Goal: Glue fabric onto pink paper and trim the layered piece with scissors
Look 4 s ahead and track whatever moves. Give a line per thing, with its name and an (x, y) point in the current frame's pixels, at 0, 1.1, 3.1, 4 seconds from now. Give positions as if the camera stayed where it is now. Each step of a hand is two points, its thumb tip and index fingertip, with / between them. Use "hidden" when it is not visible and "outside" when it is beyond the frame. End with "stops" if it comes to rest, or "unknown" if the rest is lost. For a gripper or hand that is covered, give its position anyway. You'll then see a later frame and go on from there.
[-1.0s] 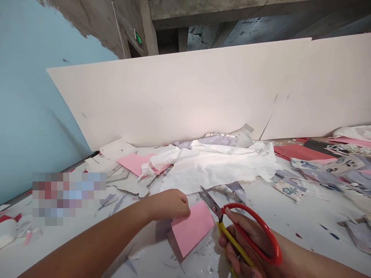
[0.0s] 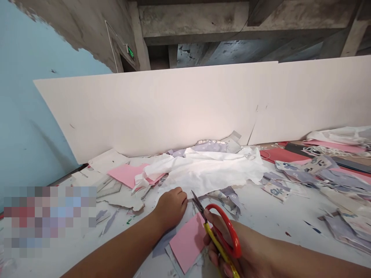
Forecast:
red and yellow scissors: (214, 229) (210, 225) (208, 227) (206, 220)
right hand: (205, 211)/(207, 243) (203, 209)/(202, 239) (200, 207)/(200, 235) (203, 195)/(196, 233)

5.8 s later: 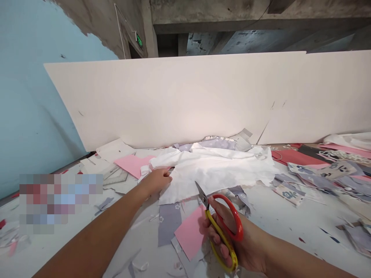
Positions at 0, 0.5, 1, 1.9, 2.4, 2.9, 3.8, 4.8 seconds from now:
red and yellow scissors: (217, 218) (216, 218) (214, 219) (217, 216) (213, 213) (212, 212) (211, 211) (212, 209)
right hand: (208, 198)/(206, 226) (206, 198)/(206, 227) (205, 198)/(204, 227) (213, 189)/(201, 228) (207, 191)/(205, 220) unknown

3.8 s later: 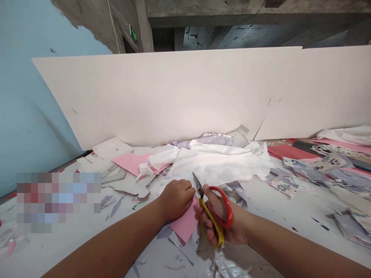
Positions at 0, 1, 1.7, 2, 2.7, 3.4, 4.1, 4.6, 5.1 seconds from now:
red and yellow scissors: (210, 205) (211, 203) (208, 203) (208, 203) (218, 199) (222, 171) (215, 165) stops
large white fabric sheet: (213, 162) (213, 163) (213, 162) (213, 162) (213, 162) (210, 155) (205, 156) stops
right hand: (203, 183)/(204, 212) (207, 180)/(200, 211) (200, 182)/(203, 209) (200, 183)/(206, 209) (211, 177)/(213, 209) (214, 170)/(226, 185) (213, 173)/(223, 168) (208, 169)/(223, 175) (207, 171)/(220, 177)

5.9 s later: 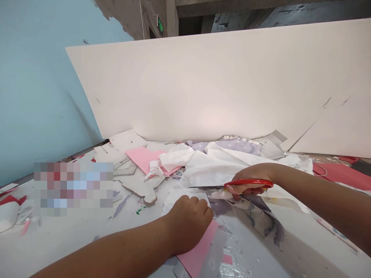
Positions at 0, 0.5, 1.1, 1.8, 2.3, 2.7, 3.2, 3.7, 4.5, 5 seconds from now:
red and yellow scissors: (237, 185) (230, 183) (225, 184) (219, 185) (214, 184) (213, 188) (206, 187) (202, 187) (234, 186) (242, 209)
large white fabric sheet: (229, 164) (227, 163) (226, 161) (226, 161) (227, 160) (227, 159) (227, 160) (227, 160) (252, 174) (252, 174)
left hand: (198, 220)/(200, 223) (198, 220)/(201, 223) (199, 221)/(201, 223) (199, 220)/(201, 224) (199, 220)/(201, 224) (199, 221)/(201, 225) (200, 222)/(202, 222) (199, 221)/(202, 222) (185, 196)/(191, 192) (194, 201)/(192, 202)
right hand: (228, 192)/(244, 203) (221, 188)/(234, 198) (227, 191)/(234, 195) (219, 201)/(232, 191) (213, 200)/(227, 194) (215, 197)/(225, 195) (202, 199)/(220, 203) (202, 197)/(215, 198) (224, 186)/(233, 194) (229, 214)/(232, 207)

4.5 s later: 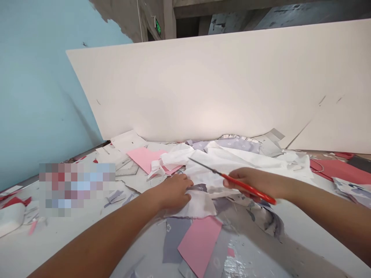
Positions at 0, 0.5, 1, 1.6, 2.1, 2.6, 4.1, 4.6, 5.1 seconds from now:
red and yellow scissors: (235, 181) (243, 203) (248, 192) (257, 221) (270, 219) (247, 208) (236, 206) (244, 200) (262, 188)
small white fabric piece: (196, 205) (201, 206) (207, 216) (202, 195) (209, 259) (208, 244) (209, 251) (209, 240) (192, 193)
left hand: (187, 193)/(193, 189) (197, 197)/(195, 198) (191, 211)/(195, 203) (180, 191)/(201, 195) (210, 226)/(199, 223) (201, 203)/(216, 210) (216, 222)/(211, 212) (216, 215)/(208, 206) (194, 175)/(193, 171)
right hand: (225, 182)/(234, 190) (231, 208)/(233, 202) (232, 202)/(242, 199) (257, 225)/(264, 227) (247, 215)/(252, 222) (226, 221)/(237, 215) (232, 218)/(231, 210) (231, 207)/(234, 199) (253, 202)/(245, 191)

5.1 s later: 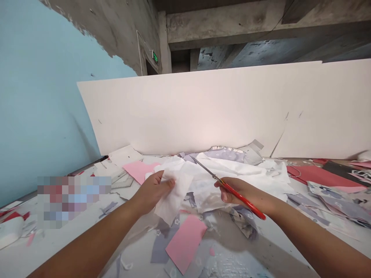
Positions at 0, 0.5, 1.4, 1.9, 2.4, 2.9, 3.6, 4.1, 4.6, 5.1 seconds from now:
red and yellow scissors: (229, 188) (226, 200) (225, 201) stops
small white fabric piece: (175, 195) (174, 199) (174, 201) (174, 200) (173, 198) (172, 197) (175, 202) (178, 208) stops
left hand: (176, 179)/(177, 178) (177, 181)/(176, 185) (179, 183)/(177, 180) (176, 180)/(172, 168) (174, 180)/(170, 166) (173, 178)/(169, 166) (178, 183)/(173, 168) (183, 185)/(178, 171) (181, 185)/(177, 171) (179, 184)/(175, 170)
right hand: (220, 198)/(219, 192) (221, 212)/(223, 206) (219, 208)/(225, 212) (220, 206)/(226, 211) (218, 206)/(233, 208) (219, 206)/(231, 210) (216, 210)/(229, 213) (215, 209)/(230, 214) (217, 211)/(229, 214) (219, 208)/(223, 214)

